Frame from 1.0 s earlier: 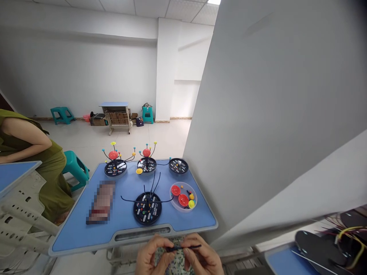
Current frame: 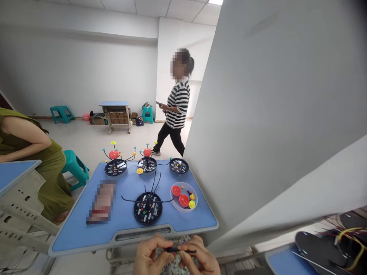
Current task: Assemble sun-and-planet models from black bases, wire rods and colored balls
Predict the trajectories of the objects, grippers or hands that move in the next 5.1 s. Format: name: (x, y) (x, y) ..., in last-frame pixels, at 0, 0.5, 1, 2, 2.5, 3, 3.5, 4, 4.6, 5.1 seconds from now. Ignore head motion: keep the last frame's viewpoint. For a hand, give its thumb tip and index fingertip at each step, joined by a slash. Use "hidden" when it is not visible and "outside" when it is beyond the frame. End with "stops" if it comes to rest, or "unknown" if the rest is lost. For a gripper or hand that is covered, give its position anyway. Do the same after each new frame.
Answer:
black wire rod: (182, 251) (156, 207) (151, 202) hidden hidden hidden hidden hidden hidden hidden
left hand: (172, 250)/(172, 247) (150, 204)/(154, 200) (147, 196)/(151, 192) unknown
right hand: (181, 249)/(177, 249) (158, 210)/(156, 215) (153, 204)/(150, 204) unknown

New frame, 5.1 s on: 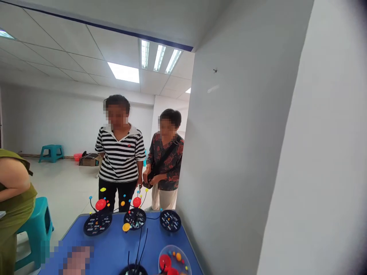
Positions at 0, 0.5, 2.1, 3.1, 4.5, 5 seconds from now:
short bent black rod: (177, 256) (179, 265) outside outside hidden outside

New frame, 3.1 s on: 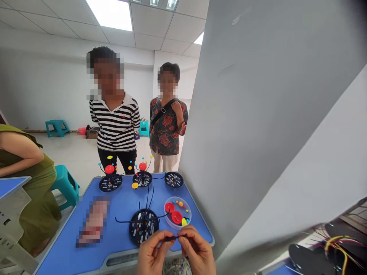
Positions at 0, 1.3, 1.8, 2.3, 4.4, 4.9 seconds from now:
short bent black rod: (177, 237) hidden (156, 226) hidden hidden hidden
small black connector: (168, 239) hidden (149, 227) hidden hidden hidden

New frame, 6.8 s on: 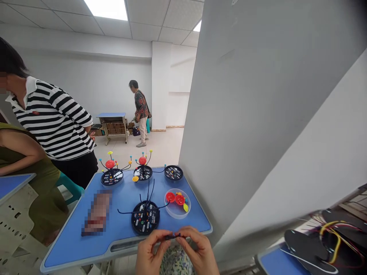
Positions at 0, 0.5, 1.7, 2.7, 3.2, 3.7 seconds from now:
red half-sphere shell: (170, 198) (170, 198) (170, 198) (170, 198) (171, 197) (175, 220)
red half-sphere shell: (180, 200) (180, 200) (180, 200) (180, 200) (175, 201) (177, 224)
short bent black rod: (177, 236) (177, 246) (146, 208) hidden hidden hidden
small black connector: (169, 237) (171, 248) (144, 207) hidden hidden hidden
left hand: (169, 237)/(170, 233) (172, 245)/(172, 248) (144, 204)/(147, 202) (145, 202)/(150, 203) (142, 232)/(147, 227) (163, 242)/(167, 222)
right hand: (177, 233)/(176, 238) (178, 243)/(177, 248) (148, 214)/(143, 208) (158, 204)/(153, 200) (177, 199)/(172, 200) (182, 224)/(176, 224)

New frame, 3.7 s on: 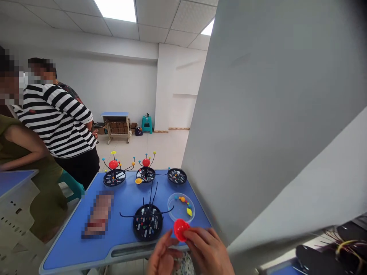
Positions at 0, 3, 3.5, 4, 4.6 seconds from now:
red half-sphere shell: (180, 228) (175, 267) stops
red half-sphere shell: (183, 233) hidden hidden (188, 267) (187, 267)
left hand: (168, 252)/(172, 230) outside/(175, 250) (178, 274)/(178, 250) (181, 273)/(180, 251) outside/(181, 251)

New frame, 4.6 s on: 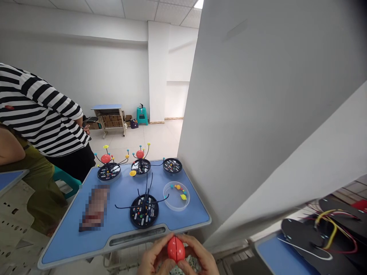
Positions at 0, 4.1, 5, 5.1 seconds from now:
red half-sphere shell: (172, 249) (151, 226) (149, 195) (148, 196)
red half-sphere shell: (180, 249) (156, 227) (152, 196) (151, 196)
right hand: (180, 256)/(175, 236) (153, 234)/(152, 212) (140, 195)/(143, 191) (138, 198)/(141, 190)

